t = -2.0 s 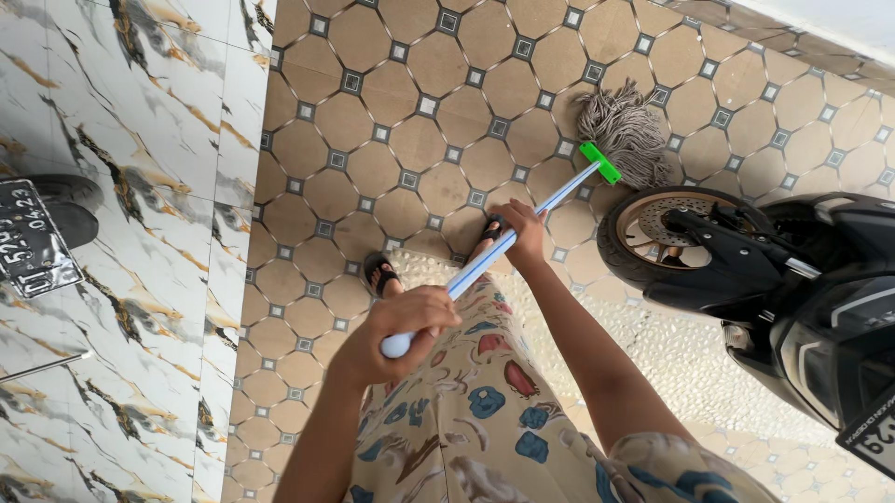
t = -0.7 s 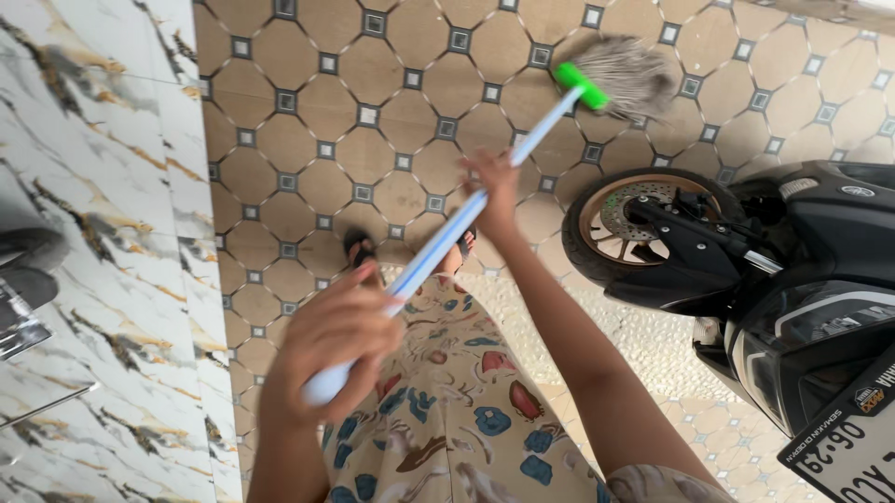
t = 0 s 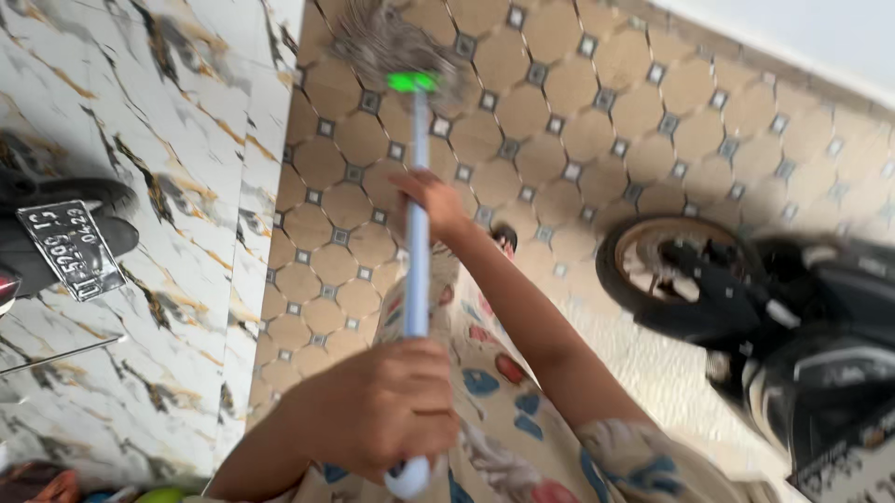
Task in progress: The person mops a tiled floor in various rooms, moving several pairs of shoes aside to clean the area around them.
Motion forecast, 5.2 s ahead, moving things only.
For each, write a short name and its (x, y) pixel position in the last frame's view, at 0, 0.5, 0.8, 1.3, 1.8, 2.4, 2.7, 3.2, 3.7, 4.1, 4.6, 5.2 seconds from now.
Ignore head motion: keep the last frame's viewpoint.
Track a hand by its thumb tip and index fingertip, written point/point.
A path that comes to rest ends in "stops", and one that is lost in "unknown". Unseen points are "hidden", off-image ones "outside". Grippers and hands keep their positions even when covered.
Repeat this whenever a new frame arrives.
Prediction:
string mop with blue handle and green clamp: (420, 165) (510, 171) (330, 98) (308, 104) (363, 171) (347, 318) (296, 335) (245, 499) (413, 469) (494, 485) outside outside
left hand: (430, 467)/(432, 439) (399, 285)/(403, 284) (263, 327)/(241, 309) (338, 339)/(316, 318) (431, 381)/(416, 375) outside outside outside outside outside outside outside
right hand: (407, 214)/(397, 184) (497, 188)/(488, 172) (359, 151)/(340, 139) (358, 148)/(342, 144) (391, 181)/(382, 178) (371, 285)/(381, 286) (329, 308)/(329, 307) (301, 449)/(299, 448) (450, 408)/(452, 403) (517, 386)/(519, 380) outside outside

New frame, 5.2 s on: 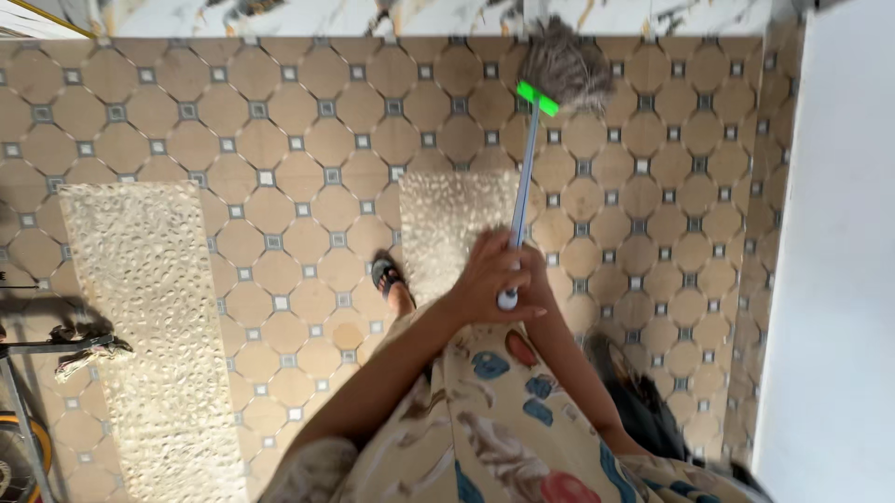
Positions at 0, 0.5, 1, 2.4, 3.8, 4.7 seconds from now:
string mop with blue handle and green clamp: (527, 170) (522, 224) (523, 198) (446, 211) (413, 221) (577, 328)
left hand: (540, 313)/(516, 285) (486, 341)/(491, 297) (454, 366)/(455, 329) (473, 317)/(499, 291) (433, 294)/(428, 289) (578, 441)/(567, 423)
right hand: (485, 263)/(488, 242) (491, 360)/(505, 343) (497, 282)/(502, 274) (503, 364)/(508, 314) (391, 376)/(406, 380) (584, 490)/(583, 502)

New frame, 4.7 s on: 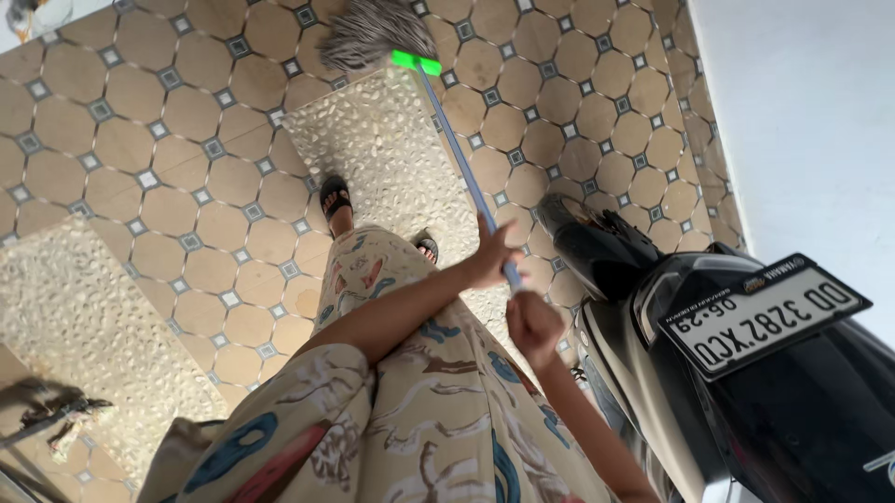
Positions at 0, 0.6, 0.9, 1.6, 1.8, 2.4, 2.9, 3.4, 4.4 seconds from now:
string mop with blue handle and green clamp: (456, 151) (518, 92) (526, 193) (510, 178) (485, 251) (526, 226) (522, 313) (517, 254) (530, 249)
left hand: (525, 278)/(507, 266) (524, 219)/(516, 204) (552, 314)/(536, 303) (507, 279)/(501, 263) (485, 362)/(476, 345) (521, 302)/(520, 299) (567, 406)/(558, 400) (554, 318)/(549, 311) (582, 311)/(570, 306)
right hand: (509, 298)/(513, 311) (509, 224)/(514, 244) (542, 340)/(547, 360) (482, 304)/(487, 324) (453, 404)/(458, 426) (510, 321)/(516, 341) (558, 441)/(566, 447) (552, 372)/(567, 389) (573, 344)/(586, 360)

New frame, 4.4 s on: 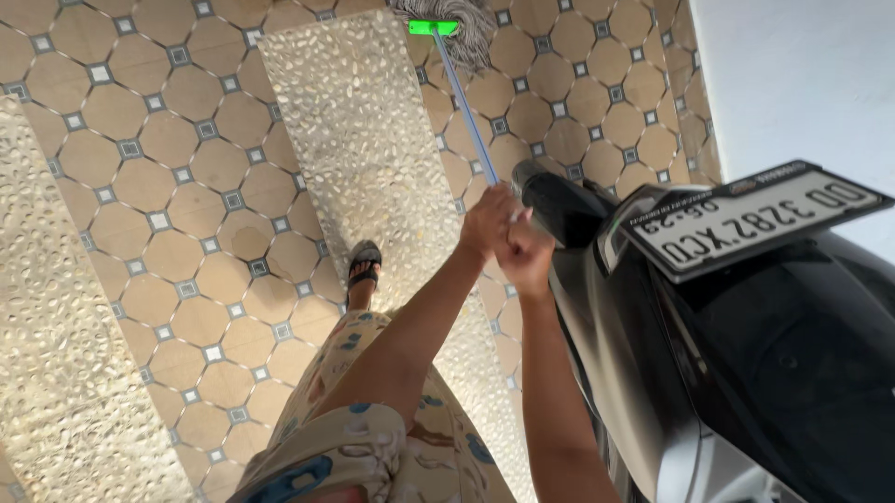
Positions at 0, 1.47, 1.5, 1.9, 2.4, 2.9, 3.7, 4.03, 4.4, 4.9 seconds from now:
string mop with blue handle and green clamp: (464, 106) (410, 194) (408, 186) (375, 119) (473, 69) (464, 71) (562, 68) (599, 63) (474, 27) (440, 3)
left hand: (525, 216)/(513, 213) (226, 273)/(233, 249) (210, 277)/(215, 243) (217, 197)/(236, 170) (360, 159)/(375, 129) (292, 125)/(325, 95) (401, 102)/(434, 77) (477, 102)/(506, 79) outside outside
right hand: (503, 231)/(517, 253) (259, 297)/(269, 297) (266, 275)/(276, 270) (275, 155)/(285, 165) (395, 132)/(400, 123) (345, 105)/(349, 108) (443, 94)/(448, 97) (509, 110)/(510, 92) outside outside

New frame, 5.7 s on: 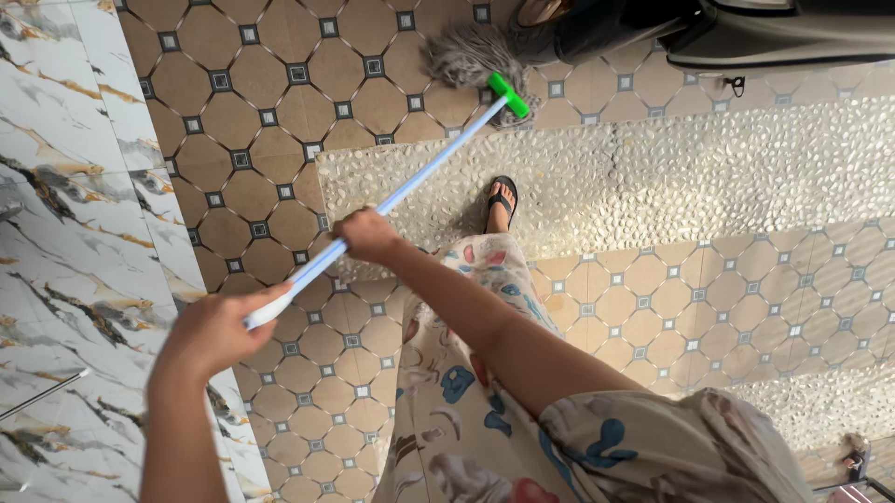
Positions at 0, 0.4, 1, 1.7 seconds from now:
string mop with blue handle and green clamp: (417, 180) (527, 170) (263, 228) (354, 23)
left hand: (268, 331)/(286, 286) (418, 271)/(433, 240) (135, 464)/(106, 436) (208, 214)/(189, 182)
right hand: (343, 247)/(339, 243) (469, 214)/(458, 203) (209, 325)/(187, 322) (284, 127)/(280, 125)

